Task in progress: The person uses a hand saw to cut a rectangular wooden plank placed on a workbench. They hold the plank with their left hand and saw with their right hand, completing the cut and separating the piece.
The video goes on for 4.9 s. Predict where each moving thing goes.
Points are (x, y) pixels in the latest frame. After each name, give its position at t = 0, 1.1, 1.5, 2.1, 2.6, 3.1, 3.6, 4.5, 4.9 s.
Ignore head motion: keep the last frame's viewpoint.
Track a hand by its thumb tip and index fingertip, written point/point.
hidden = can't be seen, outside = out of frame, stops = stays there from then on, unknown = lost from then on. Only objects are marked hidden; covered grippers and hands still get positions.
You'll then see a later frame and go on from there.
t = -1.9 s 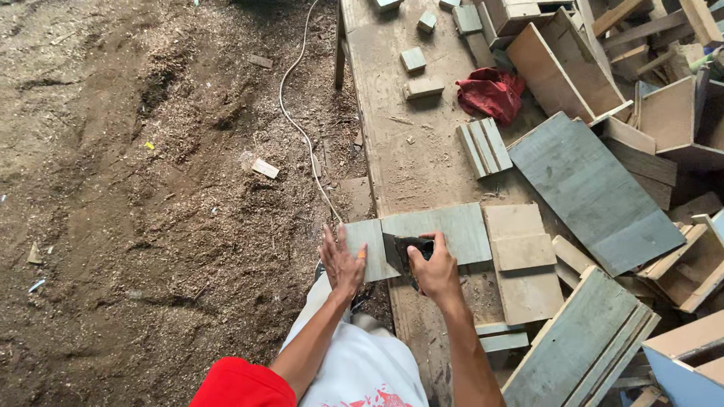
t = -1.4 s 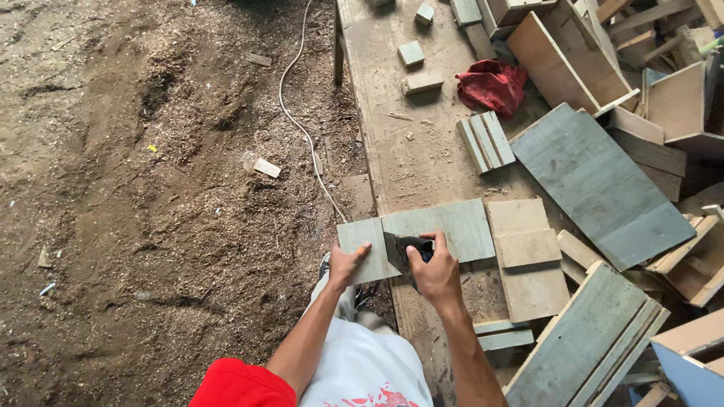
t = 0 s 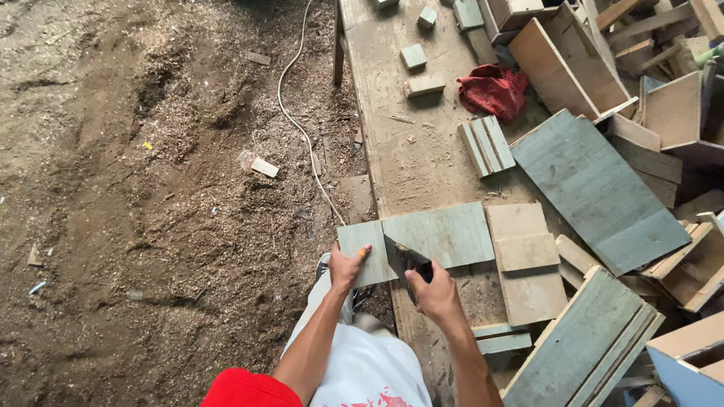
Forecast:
hand saw with black handle: (405, 259) (439, 292) (413, 291) (415, 297) (397, 264) (400, 283) (422, 344) (382, 249) (408, 331)
pale gray-green rectangular wooden plank: (416, 243) (421, 245) (416, 249) (412, 254) (415, 249) (411, 248) (412, 252) (409, 251) (410, 257)
right hand: (412, 265)/(421, 265) (461, 316)/(461, 323) (434, 327)/(433, 328) (434, 344)/(438, 353) (408, 315)/(410, 320) (418, 337)/(420, 341) outside (395, 304)/(395, 310) (427, 400)/outside

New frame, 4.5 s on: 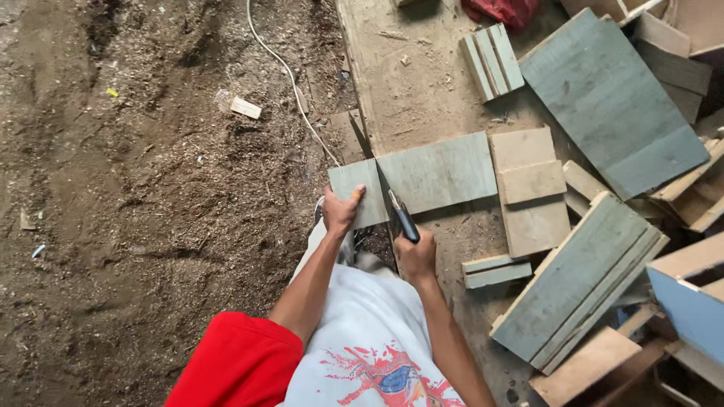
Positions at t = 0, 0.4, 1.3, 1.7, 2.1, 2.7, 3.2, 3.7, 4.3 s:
hand saw with black handle: (382, 183) (413, 266) (395, 209) (433, 232) (448, 253) (396, 207) (402, 204) (403, 204) (408, 208)
left hand: (363, 189)/(340, 187) (366, 195)/(343, 188) (366, 192)/(336, 190) (368, 195)/(344, 189) (367, 198)/(341, 193) (366, 199)/(335, 196) (379, 200)/(363, 170) (380, 198)/(373, 172) (377, 200)/(372, 174)
right hand: (398, 240)/(399, 246) (432, 329)/(434, 335) (417, 261)/(420, 265) (444, 250)/(462, 237) (465, 264)/(478, 246) (407, 209)/(422, 200) (408, 215)/(412, 216) (406, 217)/(412, 213) (419, 217)/(421, 217)

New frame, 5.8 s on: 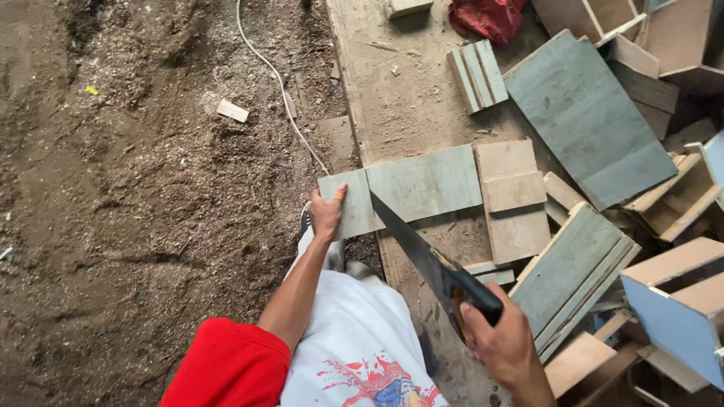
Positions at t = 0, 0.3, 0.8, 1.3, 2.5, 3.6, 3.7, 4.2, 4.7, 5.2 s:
hand saw with black handle: (432, 262) (425, 249) (372, 192) (404, 263) (400, 256) (375, 205) (401, 251) (364, 188) (369, 194) (389, 233)
pale gray-green rectangular wooden plank: (400, 191) (401, 190) (401, 189) (403, 204) (392, 165) (389, 167) (392, 169) (387, 169) (391, 172) (395, 172)
left hand: (343, 187)/(325, 188) (344, 187)/(326, 191) (354, 191)/(328, 196) (351, 198)/(322, 201) (343, 162)/(312, 168) (343, 162)/(312, 168) (344, 167)/(314, 173) (340, 167)/(310, 174) (346, 170)/(306, 174) (346, 171)/(314, 176)
right hand: (458, 305)/(464, 308) (449, 278)/(448, 276) (386, 232)/(389, 236) (417, 309)/(424, 316) (416, 314)/(425, 331) (384, 248)/(394, 263) (411, 295)/(421, 312) (374, 230)/(382, 242) (379, 241)/(390, 256) (397, 274)/(408, 291)

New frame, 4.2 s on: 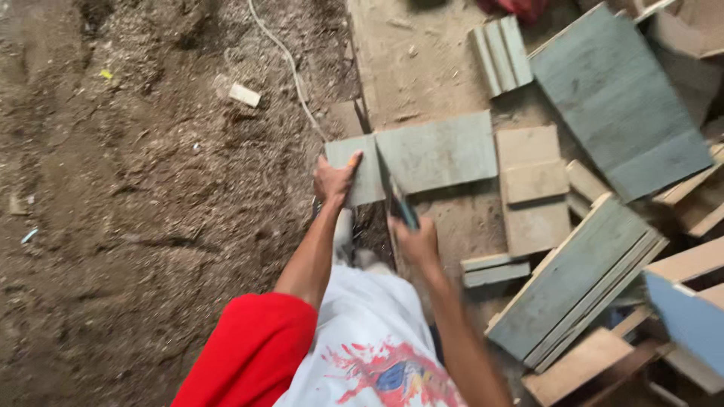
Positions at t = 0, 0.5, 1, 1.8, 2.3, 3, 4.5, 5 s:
hand saw with black handle: (387, 179) (392, 185) (411, 225) (391, 175) (423, 251) (414, 238) (393, 178) (413, 239)
right hand: (396, 222)/(404, 234) (400, 233)/(411, 249) (418, 268)/(429, 286) (406, 225)/(413, 236) (430, 308)/(440, 326) (422, 285)/(430, 291) (393, 231)/(400, 241) (421, 281)/(428, 295)

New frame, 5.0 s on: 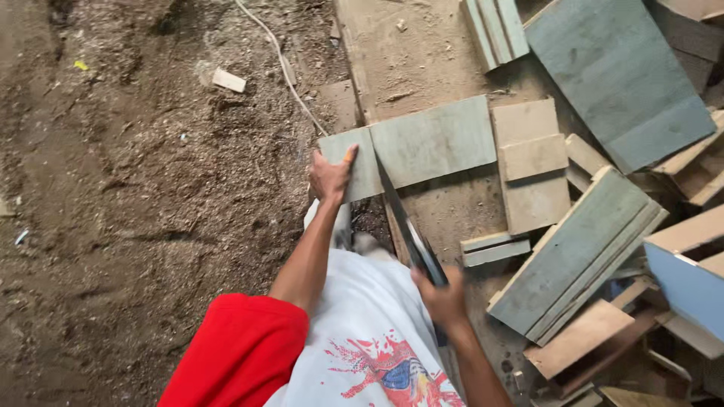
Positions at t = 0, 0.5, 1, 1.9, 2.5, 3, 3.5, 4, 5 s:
hand saw with black handle: (405, 228) (416, 245) (419, 243) (411, 237) (426, 258) (422, 255) (396, 212) (389, 172) (430, 246)
pale gray-green rectangular wooden plank: (407, 149) (415, 152) (416, 150) (413, 155) (419, 152) (413, 154) (409, 150) (416, 155) (418, 161)
right hand: (415, 271)/(423, 284) (425, 295)/(433, 310) (425, 299)/(433, 310) (421, 284)/(430, 299) (437, 316)/(449, 330) (434, 308)/(443, 324) (410, 266)/(417, 278) (390, 215)/(399, 226) (440, 287)/(454, 304)

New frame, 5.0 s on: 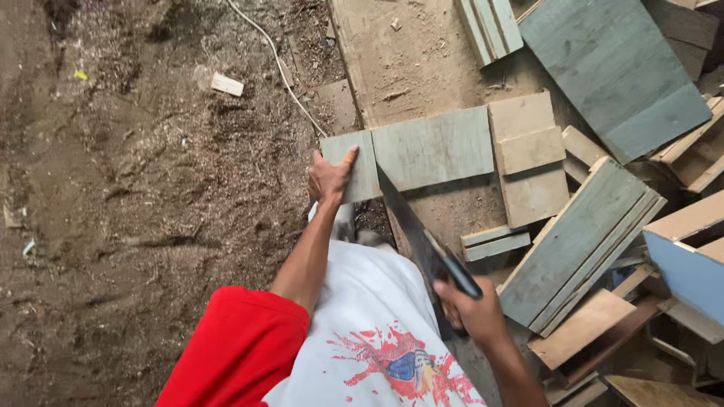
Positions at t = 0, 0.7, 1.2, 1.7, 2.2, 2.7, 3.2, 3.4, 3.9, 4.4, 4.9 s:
hand saw with black handle: (421, 240) (424, 238) (389, 172) (434, 227) (402, 181) (399, 188) (393, 181) (390, 180) (419, 216) (446, 261) (410, 209)
left hand: (357, 152)/(325, 159) (360, 152)/(324, 158) (362, 151)/(330, 159) (360, 154)/(327, 162) (358, 154)/(324, 162) (355, 159)/(327, 167) (363, 184)/(338, 171) (363, 183)/(338, 172) (361, 185)/(336, 173) (363, 180)/(336, 173) (362, 175)/(336, 170)
right hand: (433, 280)/(448, 296) (442, 263)/(455, 278) (381, 173)/(393, 183) (459, 241)/(484, 231) (403, 179)/(425, 177) (401, 191)/(423, 183) (393, 194)/(399, 202) (387, 191)/(396, 196) (429, 236)/(428, 231) (474, 293)/(475, 290) (427, 233)/(429, 225)

